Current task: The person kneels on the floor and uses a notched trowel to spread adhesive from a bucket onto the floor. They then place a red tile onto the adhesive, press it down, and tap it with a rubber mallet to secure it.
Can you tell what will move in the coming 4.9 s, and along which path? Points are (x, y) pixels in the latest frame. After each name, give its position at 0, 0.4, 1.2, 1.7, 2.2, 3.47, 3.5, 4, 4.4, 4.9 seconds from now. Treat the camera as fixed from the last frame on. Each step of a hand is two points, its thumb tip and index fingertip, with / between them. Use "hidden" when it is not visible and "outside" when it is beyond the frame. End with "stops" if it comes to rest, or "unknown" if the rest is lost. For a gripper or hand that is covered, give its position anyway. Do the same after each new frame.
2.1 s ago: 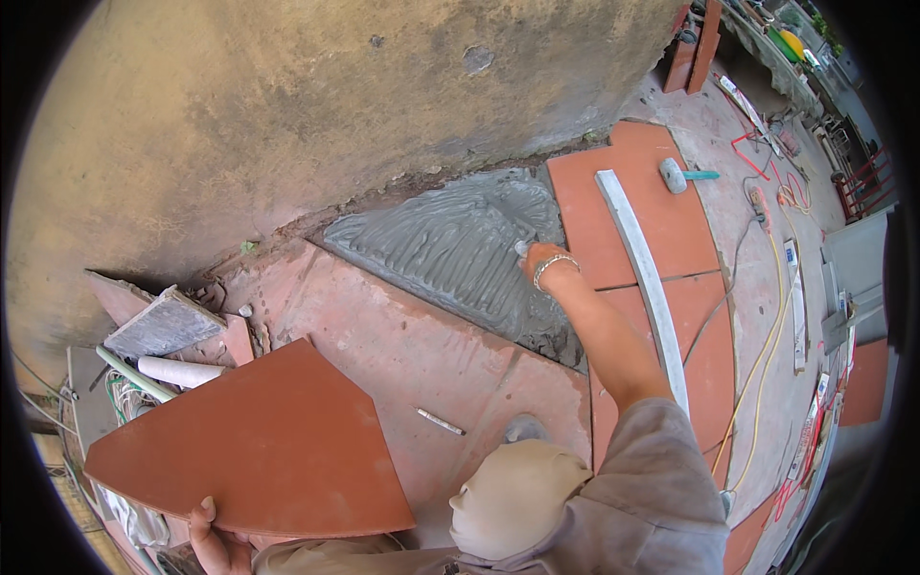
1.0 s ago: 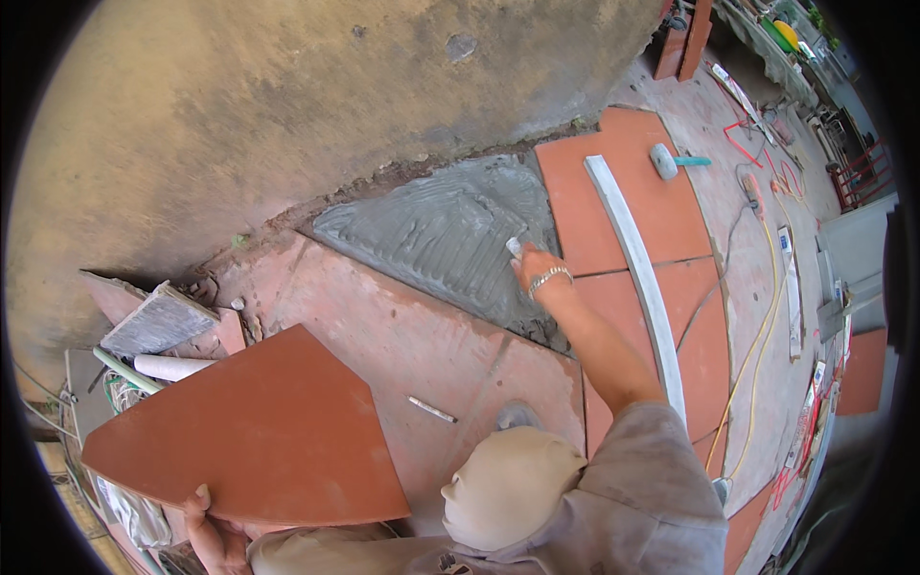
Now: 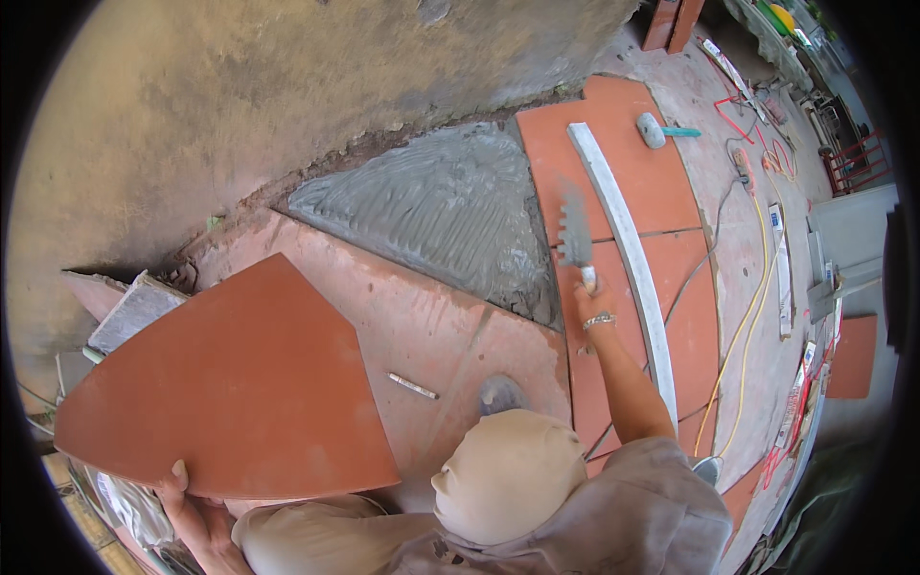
large cut red tile: (237, 391) (280, 275) (446, 223) (443, 203) (430, 203) (431, 211) (433, 209) (431, 210) (434, 207) (426, 208)
notched trowel: (579, 252) (599, 246) stops
left hand: (177, 466)/(173, 439) (191, 336)/(195, 305) (383, 259)/(386, 265) (387, 243)/(388, 249) (381, 244)/(384, 249) (388, 261)/(368, 228) (387, 262)/(368, 229) (384, 261)/(365, 227) (392, 265)/(381, 219) (398, 273)/(399, 208)
right hand: (575, 283)/(585, 280) (569, 265)/(578, 261) (541, 212)/(546, 231) (537, 198)/(539, 210) (530, 194)/(534, 199) (512, 216)/(540, 226) (511, 216)/(540, 226) (503, 213)/(533, 224) (505, 226)/(529, 215) (457, 202)/(482, 160)

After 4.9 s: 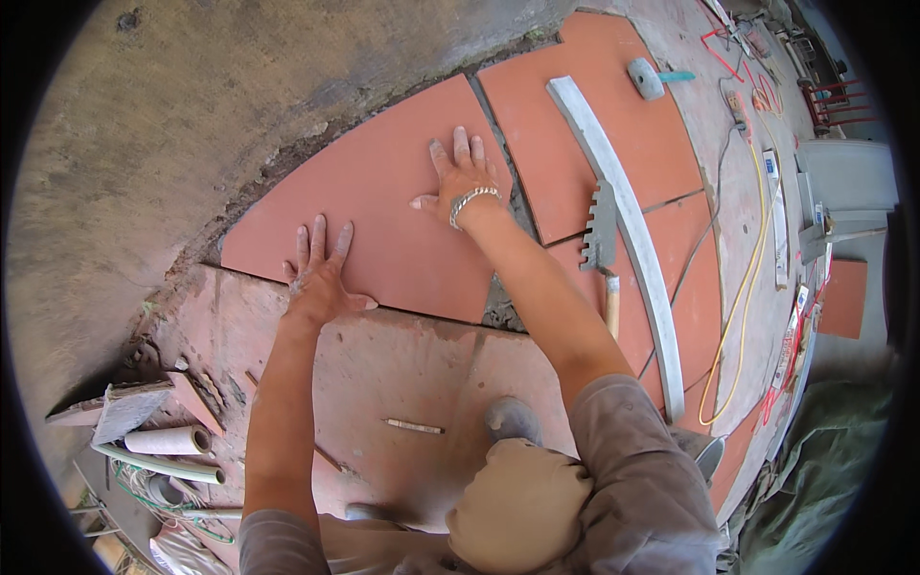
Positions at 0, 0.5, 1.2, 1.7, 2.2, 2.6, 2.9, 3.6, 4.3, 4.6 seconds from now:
rubber mallet with teal handle: (655, 78) (655, 78) (655, 78) (655, 78) (655, 78) (655, 78) (655, 78) (680, 108) (669, 153) (497, 97)
left hand: (366, 311)/(347, 227) (373, 273)/(342, 209) unknown
right hand: (419, 205)/(441, 142) (418, 181)/(441, 116) (416, 187)/(441, 120) (416, 186)/(442, 123) (421, 183)/(449, 118) (414, 182)/(439, 124) (556, 91)/(572, 80) (645, 105)/(664, 93) (662, 198)/(666, 200) (513, 167)/(520, 168)

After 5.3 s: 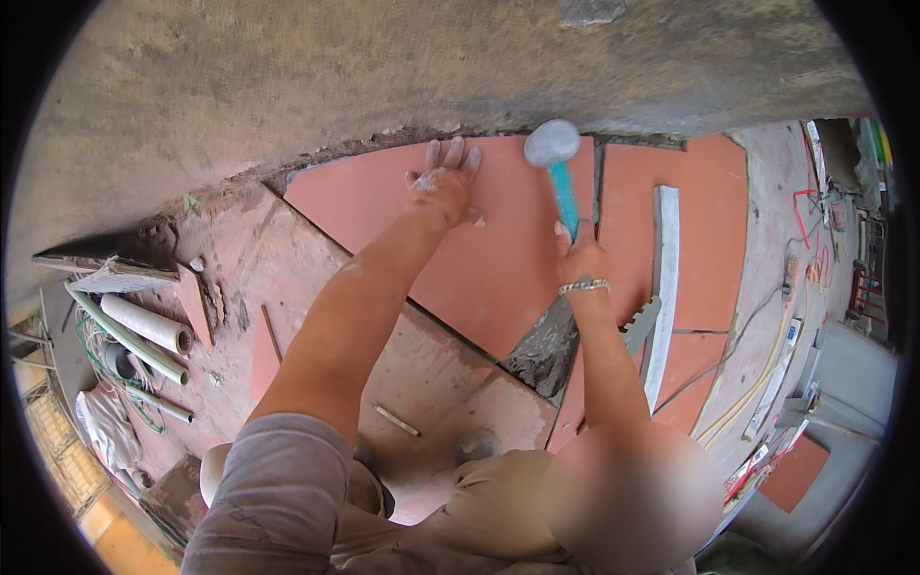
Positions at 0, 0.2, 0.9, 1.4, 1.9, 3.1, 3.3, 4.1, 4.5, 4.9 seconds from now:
large cut red tile: (467, 237) (467, 237) (467, 237) (467, 237) (467, 237) (467, 237) (467, 237) (467, 235) (472, 241) (494, 86)
notched trowel: (641, 325) (641, 325) (641, 325) (641, 325) (641, 369) (611, 364) (607, 362) (605, 366) (633, 391) (631, 340)
rubber mallet with teal handle: (559, 170) (564, 160) (569, 176) (610, 443) (579, 489) stops
right hand: (562, 224)/(576, 228) (563, 221)/(578, 221) (562, 230)/(578, 234) (576, 474)/(590, 476) (590, 397)/(607, 386) (583, 372)/(600, 367) (583, 369)/(597, 363) (605, 378)/(617, 369) (625, 399)/(639, 389) (613, 354)/(626, 355)

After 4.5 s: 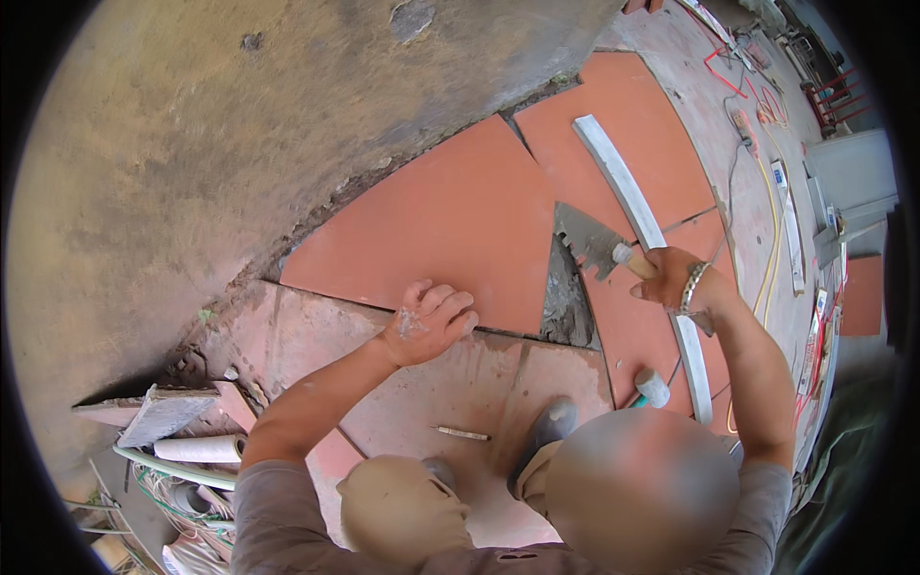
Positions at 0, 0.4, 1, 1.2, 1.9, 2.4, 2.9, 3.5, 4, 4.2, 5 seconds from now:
large cut red tile: (438, 234) (398, 116) (403, 112) (401, 111) (402, 112) (406, 111) stops
notched trowel: (601, 244) (582, 218) (505, 227) (502, 231) (518, 215) (506, 230) (507, 171) (515, 170) (506, 180) (482, 184) (459, 210)
left hand: (458, 322)/(466, 315) (318, 164)/(310, 145) (317, 156)/(310, 138) stops
right hand: (638, 293)/(648, 281) (605, 264)/(621, 262) (517, 258)/(536, 260) (518, 267)/(536, 270) (538, 253)/(561, 263) (528, 264)/(550, 276) (519, 200)/(529, 221) (524, 199)/(538, 217) (517, 208)/(525, 234) (497, 214)/(506, 237) (483, 237)/(508, 239)

